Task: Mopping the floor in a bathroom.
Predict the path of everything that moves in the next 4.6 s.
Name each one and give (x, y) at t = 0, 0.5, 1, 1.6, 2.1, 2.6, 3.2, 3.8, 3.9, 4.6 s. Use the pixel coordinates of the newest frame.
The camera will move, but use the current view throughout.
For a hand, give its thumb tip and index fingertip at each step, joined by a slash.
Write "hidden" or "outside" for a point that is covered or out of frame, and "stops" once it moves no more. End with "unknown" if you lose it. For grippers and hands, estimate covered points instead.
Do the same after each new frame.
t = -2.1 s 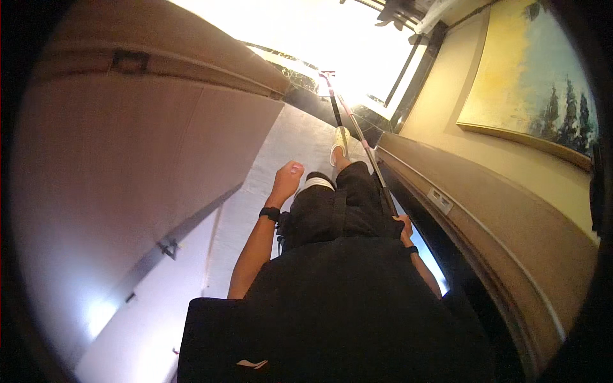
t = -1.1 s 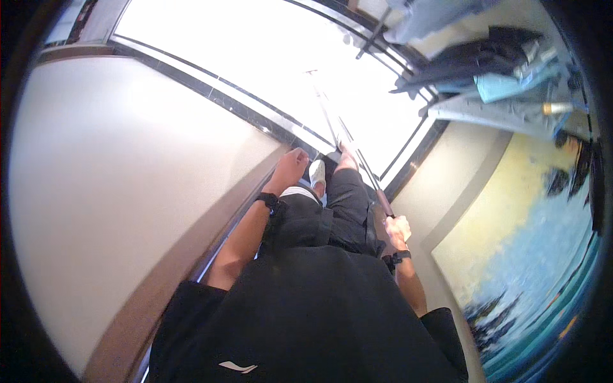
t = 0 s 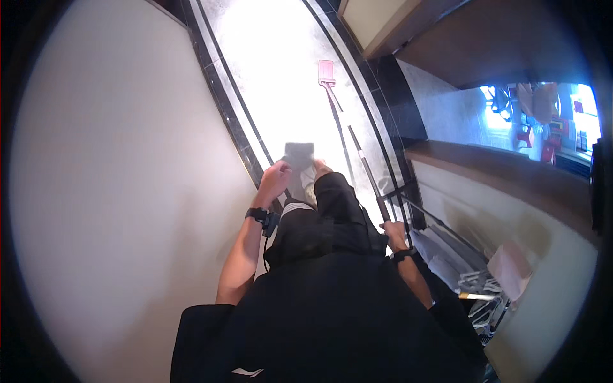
pink flat mop with metal pole: (357, 146) (331, 74) (301, 24) outside outside outside outside outside outside outside
left hand: (289, 170)/(288, 168) (234, 77)/(235, 77) outside outside outside outside outside outside outside outside
right hand: (382, 226)/(386, 231) (359, 153)/(363, 160) (282, 80)/(289, 94) (255, 28)/(254, 36) outside outside outside outside outside outside

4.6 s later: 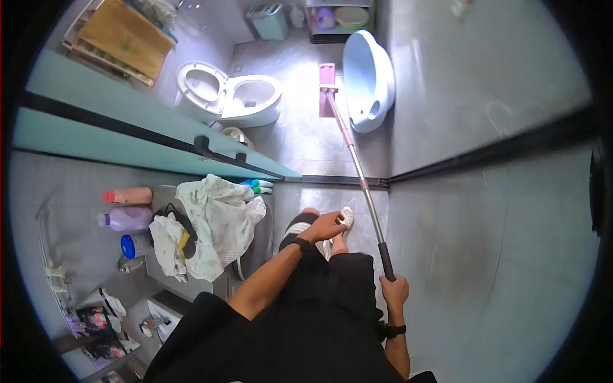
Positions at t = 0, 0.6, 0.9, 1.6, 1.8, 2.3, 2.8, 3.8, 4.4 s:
pink flat mop with metal pole: (360, 174) (343, 77) (334, 62) (309, 25) (290, 12) outside outside outside (296, 5)
left hand: (347, 226)/(342, 220) (340, 113)/(337, 113) (327, 93)/(326, 96) (293, 37)/(293, 38) (296, 3)/(292, 2) outside outside outside/(283, 0) (272, 27)/(271, 35)
right hand: (383, 278)/(388, 284) (388, 136)/(398, 144) (383, 100)/(395, 105) (360, 15)/(361, 15) (332, 3)/(330, 2) outside outside outside outside

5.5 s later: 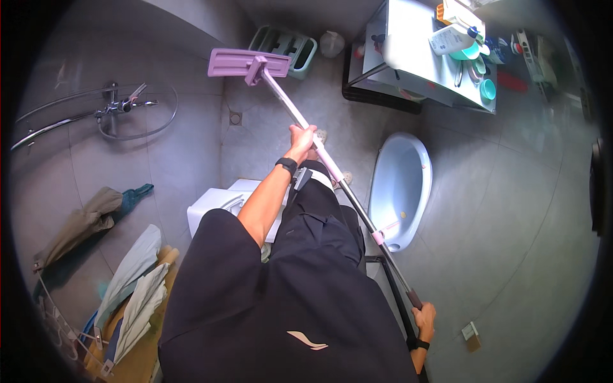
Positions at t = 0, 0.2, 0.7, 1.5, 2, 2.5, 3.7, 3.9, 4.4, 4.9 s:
pink flat mop with metal pole: (344, 186) (343, 175) (342, 162) (353, 152) (361, 160) (371, 178) (395, 137) (395, 144) (387, 169) (375, 180)
left hand: (312, 126)/(307, 129) (320, 118)/(309, 117) (332, 112)/(317, 109) (338, 106)/(326, 103) (349, 119)/(330, 116) (355, 130)/(342, 129) (363, 93)/(359, 96) (367, 102)/(354, 100) (373, 134)/(357, 125) (369, 148)/(350, 136)
right hand: (413, 310)/(419, 308) (398, 304)/(402, 305) (378, 299)/(381, 302) (397, 287)/(402, 287) (404, 295)/(408, 296) (413, 308)/(418, 307) (490, 298)/(502, 295) (487, 302)/(496, 304) (456, 318)/(460, 323) (436, 317)/(440, 319)

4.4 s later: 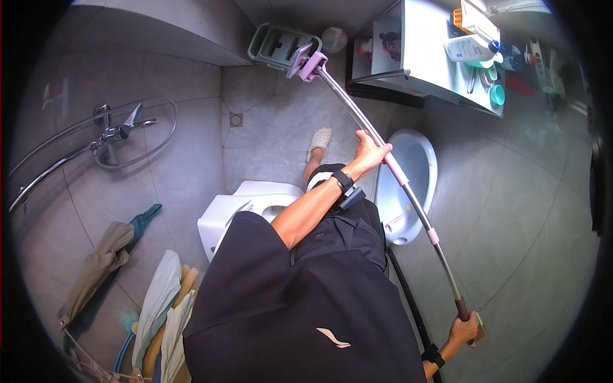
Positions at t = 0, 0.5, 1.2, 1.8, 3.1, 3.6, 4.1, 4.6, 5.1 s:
pink flat mop with metal pole: (402, 180) (390, 191) (391, 193) (411, 187) (407, 188) (401, 185) (398, 180) (388, 183) (357, 192)
left hand: (389, 145)/(372, 136) (387, 163)/(366, 150) (380, 158)/(362, 148) (379, 122)/(361, 117) (378, 126)/(374, 131) (371, 119)/(366, 122) (372, 124)/(367, 127) (371, 137)/(361, 138) (315, 143)/(313, 149)
right hand: (464, 314)/(468, 319) (445, 312)/(449, 314) (447, 315)/(450, 318) (472, 324)/(477, 328) (466, 322)/(471, 323) (461, 315)/(469, 311) (456, 313)/(461, 313) (456, 305)/(460, 305) (475, 298)/(478, 296)

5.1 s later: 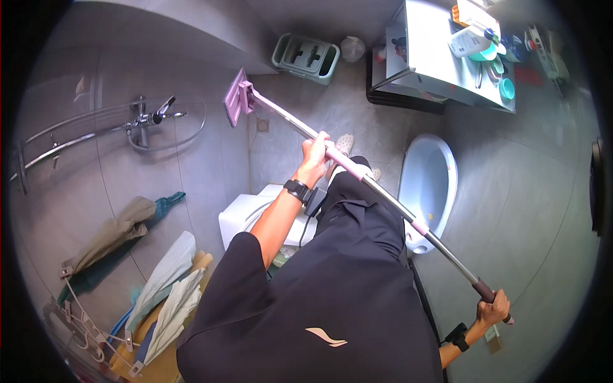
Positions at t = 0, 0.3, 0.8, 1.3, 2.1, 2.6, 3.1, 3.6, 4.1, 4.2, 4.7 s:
pink flat mop with metal pole: (368, 179) (357, 174) (349, 177) (357, 179) (367, 180) (353, 174) (356, 176) (359, 179) (358, 183) (358, 182) (353, 163)
left hand: (329, 135)/(328, 141) (306, 123)/(305, 130) (299, 130)/(299, 134) (311, 129)/(307, 135) (328, 132)/(326, 138) (297, 117)/(293, 121) (306, 120)/(303, 128) (331, 134)/(325, 142) (333, 148)/(332, 149) (338, 151)/(338, 152) (344, 156)/(346, 154)
right hand: (492, 298)/(495, 296) (502, 294)/(505, 294) (503, 293)/(506, 293) (492, 297)/(497, 295) (473, 277)/(475, 277) (494, 292)/(495, 290) (485, 300)/(489, 298) (451, 281)/(453, 281) (446, 273)/(450, 272) (441, 270)/(445, 268) (408, 224)/(416, 223)

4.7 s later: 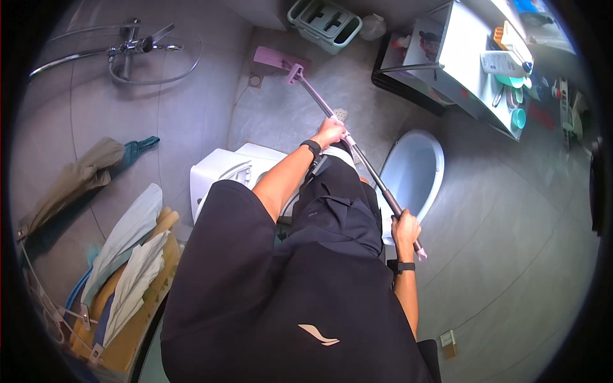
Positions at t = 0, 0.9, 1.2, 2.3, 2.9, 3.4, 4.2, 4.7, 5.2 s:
pink flat mop with metal pole: (348, 139) (340, 136) (350, 129) (352, 152) (385, 221) (380, 202) (368, 153) (360, 147) (358, 141)
left hand: (337, 129)/(340, 128) (317, 130)/(318, 130) (317, 127)/(318, 127) (338, 139)/(339, 134) (370, 211)/(373, 204) (370, 189)/(371, 186) (370, 182)/(368, 177) (361, 178)/(359, 173) (356, 168)/(354, 164)
right hand: (393, 214)/(401, 214) (397, 225)/(405, 223) (419, 215)/(423, 211) (411, 253)/(415, 241) (425, 339)/(437, 331) (403, 305)/(413, 299) (387, 282)/(390, 274) (380, 278)/(381, 270) (378, 270)/(379, 263)

